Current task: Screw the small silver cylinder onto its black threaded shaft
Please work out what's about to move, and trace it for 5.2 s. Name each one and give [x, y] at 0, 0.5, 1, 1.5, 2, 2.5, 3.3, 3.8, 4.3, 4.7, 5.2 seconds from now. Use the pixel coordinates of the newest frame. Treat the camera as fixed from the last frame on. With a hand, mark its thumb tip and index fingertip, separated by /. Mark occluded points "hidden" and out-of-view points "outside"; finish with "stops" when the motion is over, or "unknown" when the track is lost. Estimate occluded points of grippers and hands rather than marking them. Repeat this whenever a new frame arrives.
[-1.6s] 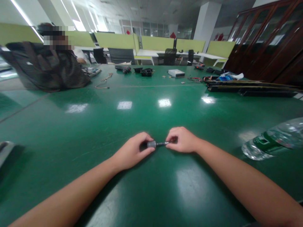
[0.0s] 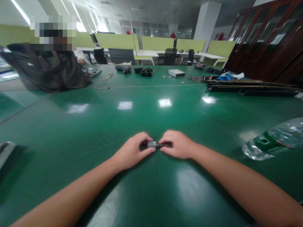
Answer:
right hand: [161, 149]/[159, 147] [163, 149]/[163, 147] [166, 149]/[166, 147] [172, 147]/[172, 146] [167, 148]/[161, 145] [163, 149]/[160, 147] [161, 149]/[158, 148] [162, 150]/[161, 148] [163, 149]/[163, 148] [165, 148]/[165, 147] [172, 144]/[171, 144]

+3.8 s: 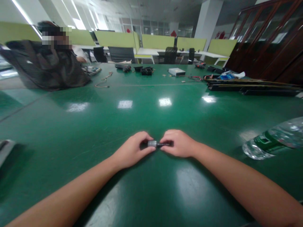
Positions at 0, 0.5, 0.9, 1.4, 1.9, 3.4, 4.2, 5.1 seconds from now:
right hand: [162, 149]/[161, 147] [163, 148]/[163, 146] [165, 147]/[165, 146] [172, 143]/[172, 143] [167, 144]/[168, 143] [161, 148]/[158, 146] [163, 148]/[162, 147] [170, 147]/[171, 146]

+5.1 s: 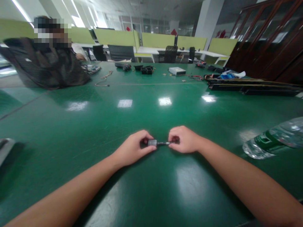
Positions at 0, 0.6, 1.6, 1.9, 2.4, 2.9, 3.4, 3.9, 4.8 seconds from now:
right hand: [171, 146]/[171, 145] [169, 146]/[170, 145] [161, 149]/[159, 146] [162, 148]/[159, 147] [163, 148]/[161, 147] [164, 148]/[164, 147] [168, 147]/[167, 146] [172, 146]/[172, 145] [161, 149]/[159, 146]

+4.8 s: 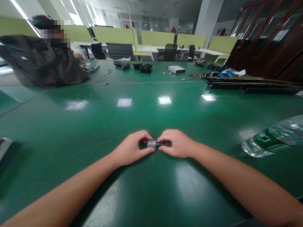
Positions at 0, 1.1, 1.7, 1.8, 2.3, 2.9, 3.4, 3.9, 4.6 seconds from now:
right hand: [160, 148]/[158, 145] [162, 148]/[162, 146] [169, 147]/[169, 146] [172, 146]/[172, 145] [170, 147]/[170, 145] [163, 148]/[159, 145] [162, 149]/[159, 147] [160, 148]/[159, 147] [163, 149]/[163, 147]

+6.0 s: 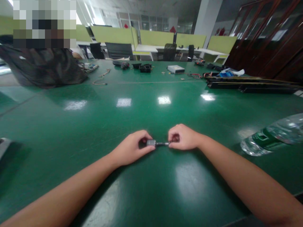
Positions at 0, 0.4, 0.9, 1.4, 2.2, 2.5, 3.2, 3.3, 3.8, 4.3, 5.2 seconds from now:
right hand: [171, 147]/[171, 145] [164, 149]/[158, 146] [162, 149]/[159, 146] [160, 148]/[159, 146] [164, 149]/[164, 147] [168, 148]/[167, 147] [165, 148]/[160, 144] [165, 147]/[160, 144] [162, 148]/[158, 145] [160, 147]/[158, 146] [164, 147]/[163, 146]

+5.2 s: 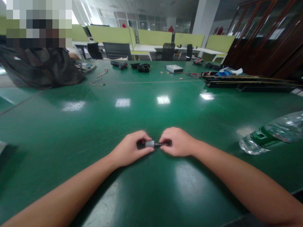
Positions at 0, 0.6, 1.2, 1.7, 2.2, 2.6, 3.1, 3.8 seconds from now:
right hand: [162, 148]/[161, 147] [167, 144]/[166, 143] [166, 143]/[165, 142] [158, 146]/[156, 143] [158, 146]/[154, 144] [159, 147]/[157, 144] [161, 147]/[161, 145] [171, 142]/[172, 141]

